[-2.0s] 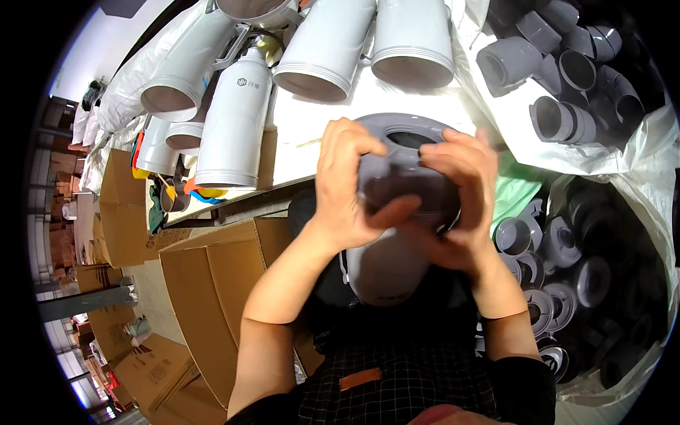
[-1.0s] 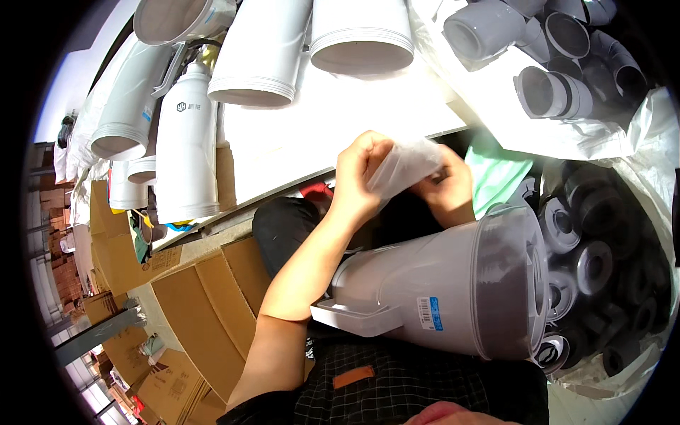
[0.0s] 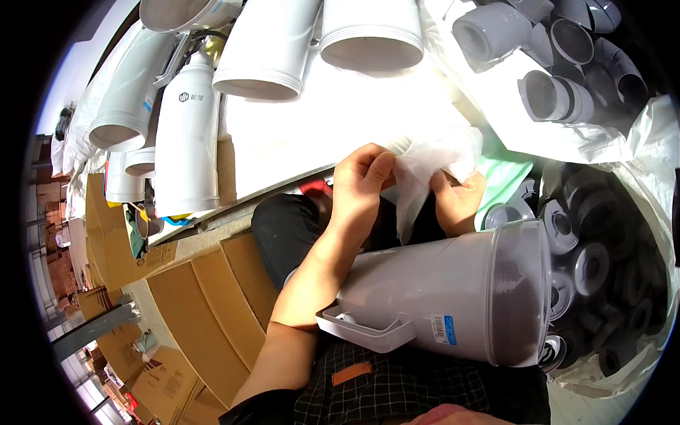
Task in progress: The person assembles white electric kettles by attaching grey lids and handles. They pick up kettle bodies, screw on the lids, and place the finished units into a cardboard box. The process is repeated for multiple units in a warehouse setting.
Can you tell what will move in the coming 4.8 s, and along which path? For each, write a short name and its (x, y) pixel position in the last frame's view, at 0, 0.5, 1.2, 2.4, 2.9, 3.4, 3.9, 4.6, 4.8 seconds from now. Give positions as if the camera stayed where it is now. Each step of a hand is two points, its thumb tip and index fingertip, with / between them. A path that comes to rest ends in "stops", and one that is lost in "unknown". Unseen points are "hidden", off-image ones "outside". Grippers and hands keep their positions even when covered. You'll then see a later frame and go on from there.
white kettle body with handle: (420, 295) (420, 295) (226, 270) hidden hidden hidden hidden (231, 392) (231, 392)
white kettle body with handle: (188, 136) (188, 136) (188, 136) (169, 262) (327, 175) (341, 221) (331, 252) (323, 275) (321, 281)
grey round screw-on lid: hidden hidden hidden hidden hidden hidden (564, 232) (301, 182) (306, 179)
grey cup-shaped cap: hidden hidden hidden hidden (550, 100) (481, 193) hidden hidden hidden
clear plastic bag: (430, 170) (475, 194) (235, 243) hidden hidden hidden hidden (231, 392) (231, 392)
left hand: (390, 151)/(397, 164) (400, 195)/(404, 196) (343, 345)/(342, 334) (183, 357)/(175, 351) (227, 256)/(234, 233) (238, 261)/(247, 242) (172, 244)/(215, 235) (206, 260)/(241, 107) (266, 279)/(233, 117)
right hand: (433, 168)/(432, 156) (455, 161)/(454, 146) (307, 319)/(287, 299) (217, 226)/(201, 170) (558, 118)/(571, 113) (494, 217)/(516, 160) (553, 236)/(563, 223) (411, 233)/(401, 86) (441, 198)/(400, 71)

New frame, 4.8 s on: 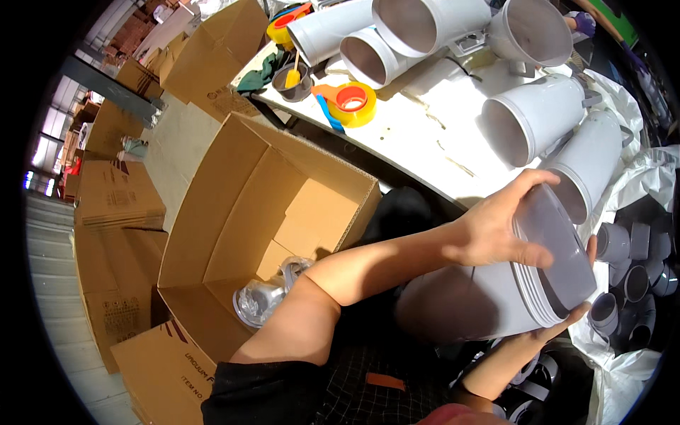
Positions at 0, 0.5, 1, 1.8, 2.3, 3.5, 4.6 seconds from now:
white kettle body with handle: (473, 292) (472, 303) (491, 303) (488, 313) (481, 309) (289, 210) hidden
white kettle body with handle: (584, 165) (584, 165) (584, 165) (584, 165) (584, 165) (584, 165) (478, 300)
grey round screw-on lid: (555, 246) (549, 263) (532, 246) (537, 329) (534, 324) hidden hidden
clear plastic bag: hidden hidden hidden (517, 201) (532, 228) (282, 194) hidden
left hand: (547, 279)/(554, 178) (543, 289)/(540, 198) (521, 288)/(545, 238) (523, 188)/(518, 188) (539, 201)/(532, 210) (349, 341)/(351, 327) (529, 291)/(557, 244)
right hand: (595, 301)/(593, 238) (589, 312)/(581, 252) (522, 293)/(565, 263) (580, 291)/(568, 281) (523, 233)/(529, 220) (351, 279)/(353, 248) (578, 279)/(594, 277)

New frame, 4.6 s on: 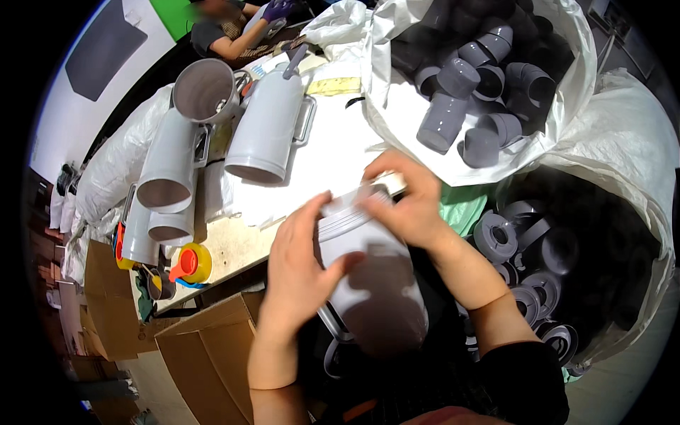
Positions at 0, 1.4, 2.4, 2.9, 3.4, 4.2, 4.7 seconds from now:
white kettle body with handle: (372, 276) (343, 252) (351, 290) (384, 286) (381, 280) (381, 280) (344, 256)
grey round screw-on lid: hidden (498, 225) (347, 217) (440, 235) (429, 221) (429, 221) (334, 177)
clear plastic bag: hidden hidden hidden hidden (345, 176) (390, 181) (341, 239)
left hand: (339, 252)/(307, 209) (271, 208)/(287, 218) (358, 257)/(323, 215) (332, 238)/(334, 242) (330, 173)/(327, 175) (351, 240)/(342, 250) (324, 358)/(322, 360)
right hand: (375, 186)/(386, 164) (481, 244)/(495, 227) (364, 261)/(380, 204) (491, 197)/(474, 215) (399, 184)/(386, 197) (449, 162)/(448, 160) (386, 292)/(386, 278)

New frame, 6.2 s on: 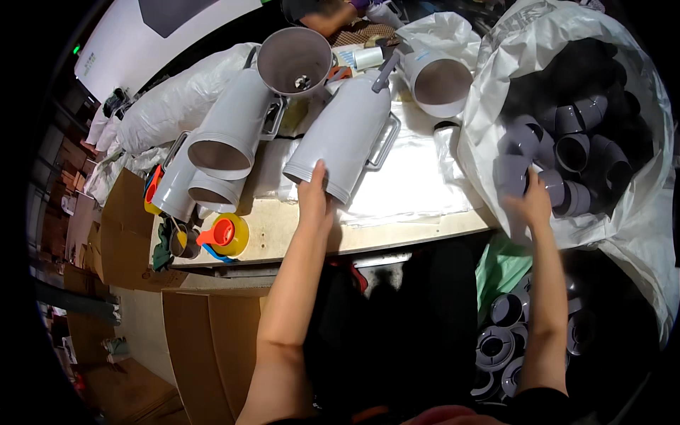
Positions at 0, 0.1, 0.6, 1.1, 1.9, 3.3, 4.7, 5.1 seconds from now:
white kettle body with handle: (342, 138) (345, 134) (275, 248) (337, 305) (427, 304) (381, 330) (438, 308) (438, 308)
grey round screw-on lid: hidden hidden hidden hidden (558, 217) (393, 251) hidden hidden
grey cup-shaped cap: (514, 181) (518, 209) (470, 198) (412, 353) hidden hidden hidden hidden
left hand: (320, 169)/(322, 167) (338, 160)/(334, 156) (186, 307)/(191, 293) (237, 302)/(229, 295) (421, 249)/(424, 192) (412, 272)/(382, 241) (402, 197)/(397, 194) (398, 191)/(397, 195)
right hand: (509, 198)/(530, 166) (513, 227)/(539, 184) (467, 234)/(496, 157) (408, 378)/(420, 320) (568, 241)/(594, 218) (408, 279)/(411, 245) (407, 253)/(405, 247) (417, 224)/(411, 216)

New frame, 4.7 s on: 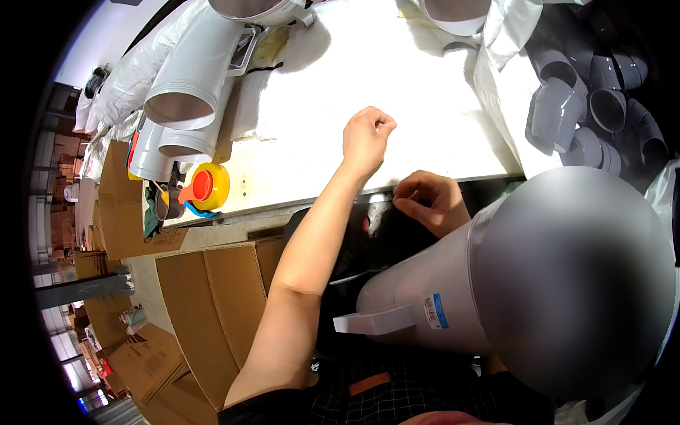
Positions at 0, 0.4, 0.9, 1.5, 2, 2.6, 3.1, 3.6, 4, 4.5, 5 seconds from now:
white kettle body with handle: (430, 297) (430, 297) (430, 297) (430, 297) (430, 297) (430, 297) (430, 297) (255, 271) (246, 354) (258, 347) (258, 347)
clear plastic bag: (404, 133) (402, 141) (412, 118) (475, 151) (467, 115) (468, 116) (488, 193) (269, 253) (246, 355) (258, 347) (258, 347)
grey cup with yellow popsicle: (168, 204) (168, 204) (168, 204) (168, 204) (168, 204) (168, 204) (168, 204) (168, 204) (168, 204) (168, 204) (168, 218)
left hand: (394, 129)/(388, 126) (389, 122)/(388, 127) (401, 101)/(408, 119) (423, 152)/(421, 149) (457, 134)/(461, 133) (460, 119)/(462, 125) (393, 249)/(389, 244) (350, 357)/(349, 347) (227, 381)/(226, 372) (208, 312)/(202, 310) (174, 226)/(169, 229)
right hand: (400, 203)/(397, 196) (413, 166)/(404, 156) (424, 163)/(430, 140) (587, 189)/(581, 193) (466, 139)/(470, 131) (505, 132)/(522, 118) (538, 246)/(542, 228) (306, 279)/(310, 245) (263, 336)/(258, 321) (342, 272)/(342, 268) (370, 263)/(371, 260)

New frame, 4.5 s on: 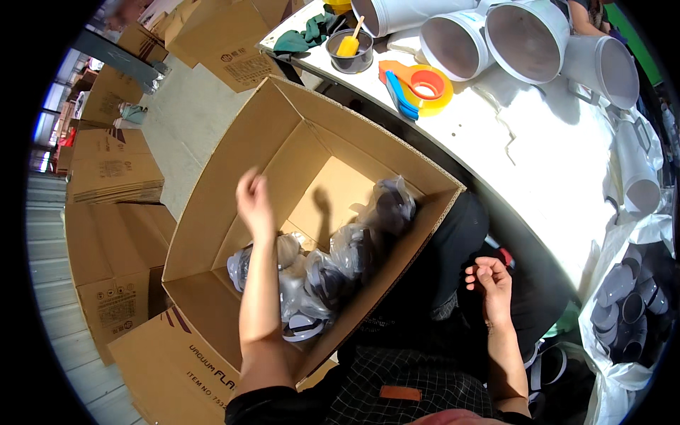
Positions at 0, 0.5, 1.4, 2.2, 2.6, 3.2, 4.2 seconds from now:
white kettle body with handle: (637, 170) (637, 170) (637, 170) (637, 170) (637, 170) (637, 170) (625, 121)
grey cup with yellow popsicle: (350, 51) (327, 60) (512, 200) (537, 345) (532, 341) (419, 138) (349, 49)
left hand: (262, 181)/(255, 172) (323, 71)/(310, 68) (463, 227)/(482, 214) (479, 340)/(492, 346) (485, 372)/(483, 349) (384, 177)/(384, 161) (464, 157)/(469, 134)
right hand: (481, 266)/(476, 261) (496, 274)/(493, 271) (538, 232)/(540, 227) (588, 370)/(592, 362) (588, 372)/(593, 360) (515, 215)/(528, 180) (633, 160)/(650, 161)

